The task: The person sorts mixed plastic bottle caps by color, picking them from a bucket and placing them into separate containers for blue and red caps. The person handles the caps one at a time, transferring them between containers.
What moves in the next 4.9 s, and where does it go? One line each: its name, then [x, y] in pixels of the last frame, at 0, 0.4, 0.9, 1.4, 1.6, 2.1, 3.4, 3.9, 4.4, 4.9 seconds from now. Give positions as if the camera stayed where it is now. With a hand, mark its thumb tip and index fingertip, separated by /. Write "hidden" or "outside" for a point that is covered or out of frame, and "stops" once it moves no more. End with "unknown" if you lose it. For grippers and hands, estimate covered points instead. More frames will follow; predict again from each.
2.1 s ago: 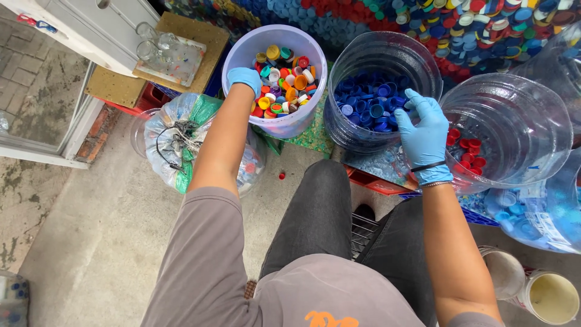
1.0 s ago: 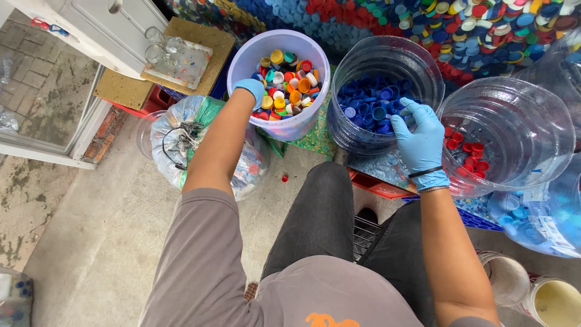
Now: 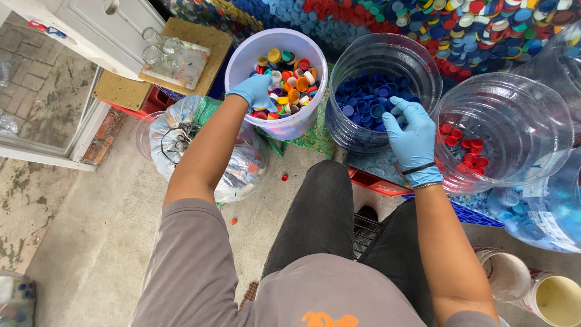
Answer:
blue bottle cap: hidden hidden [293, 76] [356, 102] [398, 98] hidden hidden hidden hidden hidden
left hand: [277, 112]/[274, 90] [272, 105]/[270, 94] [296, 86]/[297, 74] [340, 100]/[344, 87] [266, 79]/[270, 78] [252, 95]/[255, 78] [255, 89]/[254, 80] [251, 95]/[253, 80] [265, 92]/[262, 84] [364, 93]/[357, 100]
right hand: [387, 113]/[391, 97] [385, 115]/[390, 99] [370, 111]/[375, 97] [361, 97]/[370, 93] [380, 98]/[396, 87] [396, 105]/[403, 97] [394, 106]/[405, 84] [392, 109]/[399, 89] [389, 108]/[396, 89] [350, 105]/[366, 79]

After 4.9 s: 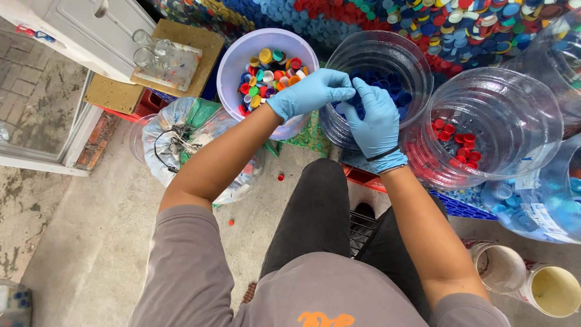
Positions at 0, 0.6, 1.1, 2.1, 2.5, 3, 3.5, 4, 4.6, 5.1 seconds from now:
blue cap with white liner: [352, 94] [377, 109] [377, 109] [377, 109] [377, 109] [377, 109] [377, 109] hidden hidden hidden
blue bottle cap: hidden hidden hidden [267, 78] [274, 75] [339, 106] hidden hidden hidden hidden
left hand: [355, 92]/[348, 99] [250, 96]/[249, 75] [248, 74]/[257, 65] [263, 75]/[264, 74] [269, 81]/[270, 76] [340, 104]/[349, 84] [262, 79]/[260, 81] [258, 87]/[255, 79] [259, 86]/[257, 84] [263, 81]/[265, 80]
right hand: [341, 104]/[356, 78] [385, 110]/[393, 89] [383, 112]/[390, 93] [380, 116]/[386, 98] [379, 114]/[386, 96] [333, 115]/[339, 89] [378, 103]/[388, 76] [383, 110]/[391, 91] [381, 112]/[388, 93] [378, 113]/[385, 95]

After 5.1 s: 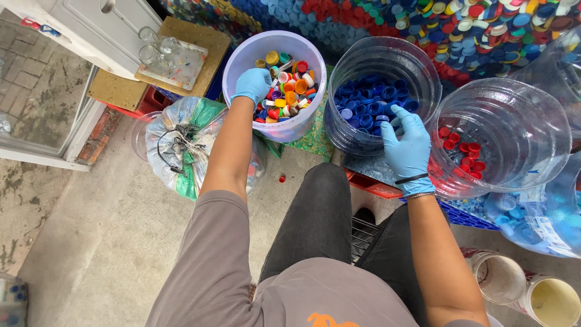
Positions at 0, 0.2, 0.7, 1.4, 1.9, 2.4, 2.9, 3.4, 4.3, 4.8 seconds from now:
left hand: [268, 85]/[271, 83] [268, 85]/[268, 82] [268, 88]/[270, 86] [280, 97]/[277, 90] [327, 85]/[322, 80] [290, 81]/[290, 81] [264, 100]/[265, 94] [271, 95]/[269, 90] [346, 98]/[347, 97] [263, 94]/[260, 88]
right hand: [385, 123]/[393, 106] [384, 125]/[392, 107] [385, 126]/[392, 108] [385, 126]/[392, 108] [352, 118]/[369, 93] [378, 105]/[389, 79] [397, 115]/[404, 96] [397, 119]/[405, 99] [337, 112]/[349, 87] [406, 100]/[417, 76]

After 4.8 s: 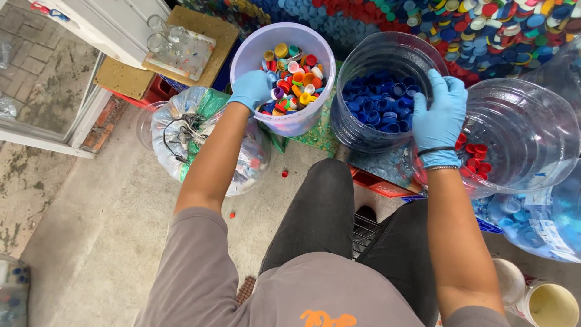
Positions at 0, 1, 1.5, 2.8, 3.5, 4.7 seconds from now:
blue bottle cap: hidden [314, 89] [404, 92] hidden hidden hidden
left hand: [271, 87]/[268, 81] [316, 79]/[320, 81] [276, 92]/[270, 91] [275, 90]/[276, 90] [298, 110]/[286, 101] [318, 106]/[321, 88]
right hand: [416, 97]/[428, 73] [309, 98]/[311, 71] [407, 100]/[406, 73] [392, 96]/[405, 70] [398, 106]/[405, 90] [339, 120]/[343, 92]

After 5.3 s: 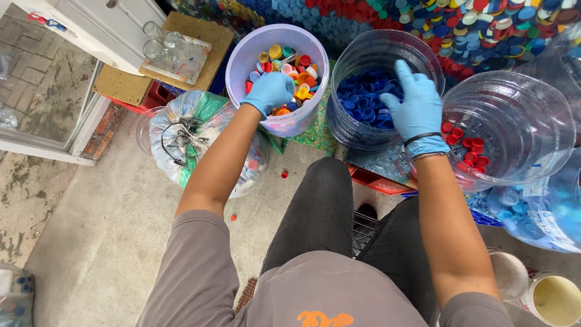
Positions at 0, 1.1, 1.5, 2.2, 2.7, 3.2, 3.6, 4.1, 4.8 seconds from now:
yellow bottle cap: hidden hidden [389, 102] [389, 102] [355, 90] [318, 77] hidden hidden hidden
left hand: [294, 96]/[294, 93] [350, 96]/[351, 82] [297, 81]/[300, 75] [288, 94]/[289, 90] [279, 102]/[277, 96] [276, 103]/[274, 105] [277, 82]/[275, 70] [298, 62]/[284, 70] [295, 83]/[305, 78]
right hand: [386, 96]/[398, 62] [341, 98]/[349, 79] [392, 94]/[407, 72] [398, 100]/[400, 86] [391, 100]/[390, 99] [325, 73]/[325, 63] [362, 87]/[361, 76] [398, 116]/[398, 100] [395, 122]/[394, 108]

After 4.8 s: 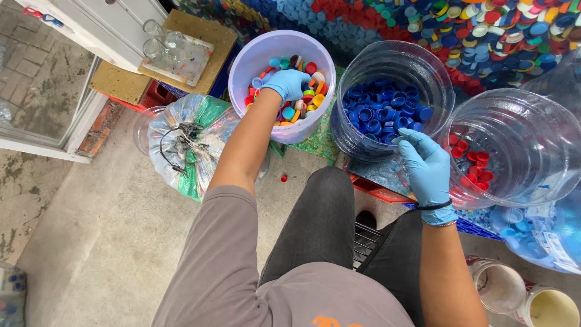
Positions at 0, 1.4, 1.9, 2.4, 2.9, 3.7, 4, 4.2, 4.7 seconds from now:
blue bottle cap: hidden hidden hidden hidden hidden hidden [304, 87] [321, 101] [412, 95]
left hand: [299, 92]/[310, 86] [302, 90]/[306, 80] [300, 91]/[307, 84] [303, 96]/[302, 93] [298, 90]/[304, 79] [286, 88]/[293, 80] [307, 93]/[308, 83] [328, 113]/[335, 78] [300, 71]/[304, 61]
right hand: [402, 141]/[401, 126] [410, 115]/[426, 85] [407, 122]/[415, 102] [401, 127]/[409, 110] [395, 129]/[404, 112] [377, 128]/[386, 109] [354, 123]/[360, 101] [331, 118]/[331, 97] [413, 101]/[417, 84]

